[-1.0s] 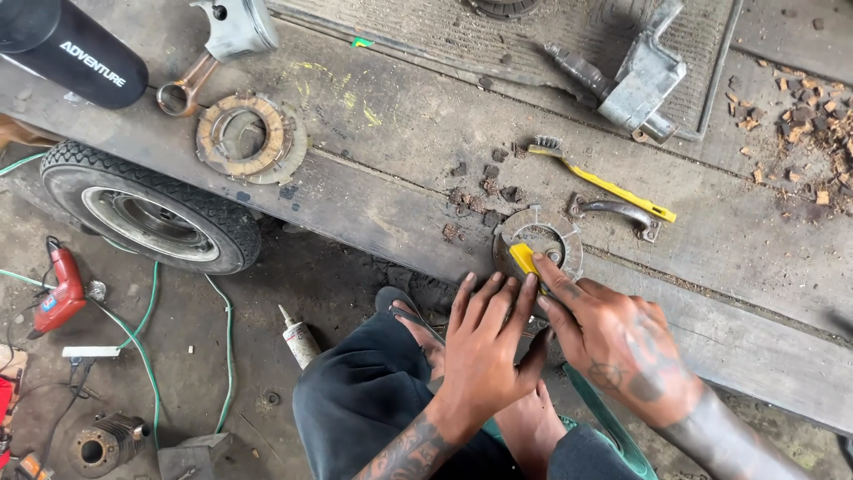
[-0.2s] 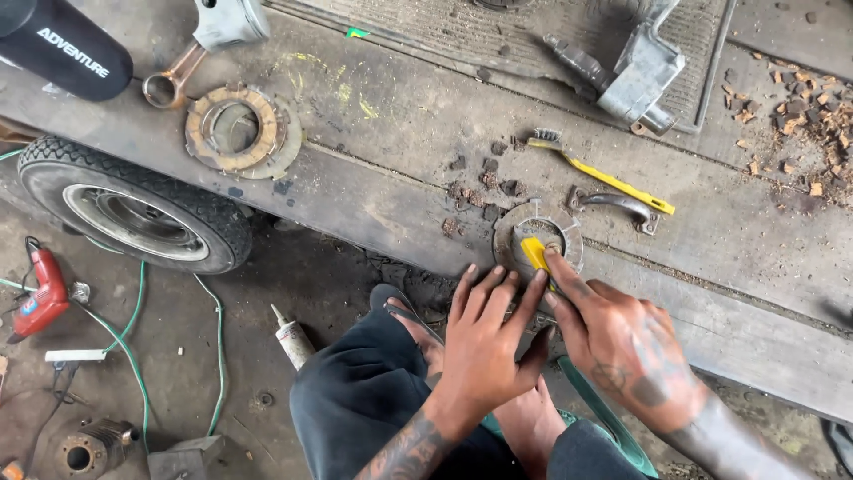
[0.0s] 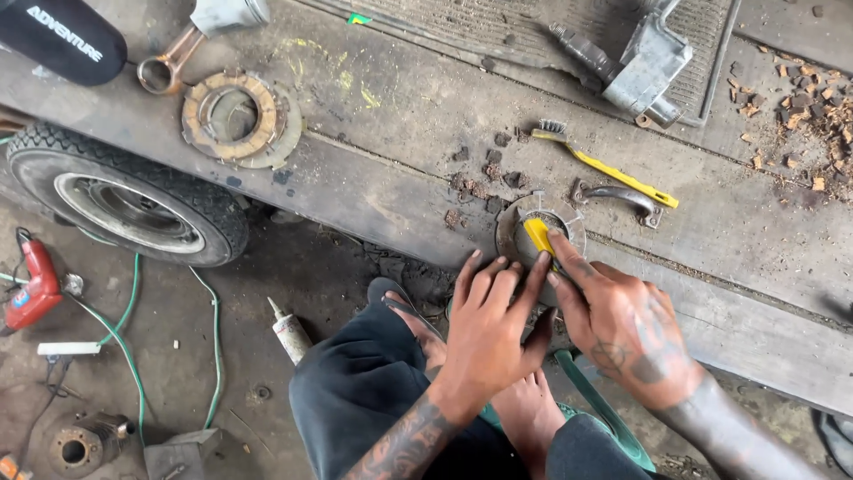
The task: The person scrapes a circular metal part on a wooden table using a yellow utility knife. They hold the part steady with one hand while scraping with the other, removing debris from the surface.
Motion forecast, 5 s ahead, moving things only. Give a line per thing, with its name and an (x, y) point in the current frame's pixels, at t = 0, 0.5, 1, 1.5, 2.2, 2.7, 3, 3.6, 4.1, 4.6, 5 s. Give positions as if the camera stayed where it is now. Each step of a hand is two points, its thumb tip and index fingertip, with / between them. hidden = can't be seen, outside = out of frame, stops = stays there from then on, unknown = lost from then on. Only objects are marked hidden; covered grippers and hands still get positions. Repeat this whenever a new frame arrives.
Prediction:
yellow utility knife: (546, 248) (552, 273) (542, 290) (543, 293) (535, 273) (538, 273) (538, 274) (540, 279) (542, 282) (543, 280) (538, 273)
left hand: (548, 314)/(549, 256) (529, 317)/(534, 276) (526, 323)/(536, 292) (537, 325)/(535, 295) (542, 329)/(537, 280) (544, 331)/(545, 281) (545, 332)/(543, 282) (549, 334)/(548, 284) (557, 337)/(552, 287) (552, 334)/(553, 284) (546, 333)/(544, 279)
right hand: (559, 285)/(551, 230) (563, 300)/(548, 246) (555, 319)/(539, 264) (553, 332)/(541, 271) (548, 311)/(539, 256) (556, 313)/(543, 258) (553, 310)/(542, 257) (563, 317)/(544, 263) (566, 316)/(545, 265) (565, 317)/(548, 263) (557, 311)/(542, 251)

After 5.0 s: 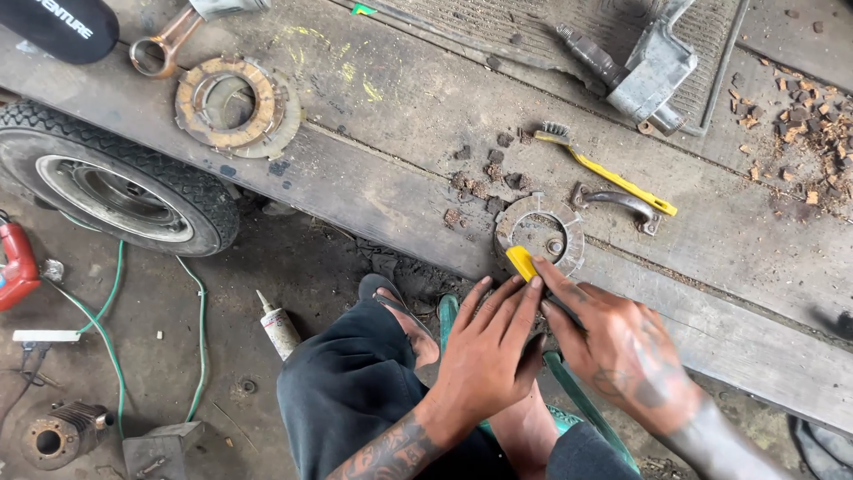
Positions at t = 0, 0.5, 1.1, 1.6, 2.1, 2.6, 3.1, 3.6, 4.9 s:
yellow utility knife: (532, 276) (540, 276) (538, 282) (538, 288) (544, 291) (545, 284) (546, 290) (541, 288) (532, 266)
left hand: (539, 336)/(539, 282) (538, 332)/(543, 283) (545, 334)/(548, 286) (547, 336)/(549, 293) (547, 339)/(554, 296) (543, 333)/(557, 290) (547, 335)/(560, 297) (542, 336)/(554, 294) (534, 317)/(542, 273)
right hand: (550, 315)/(536, 254) (552, 309)/(540, 255) (561, 317)/(536, 262) (559, 329)/(544, 271) (567, 332)/(549, 276) (568, 320)/(547, 265) (571, 325)/(548, 272) (565, 323)/(542, 269) (550, 304)/(533, 247)

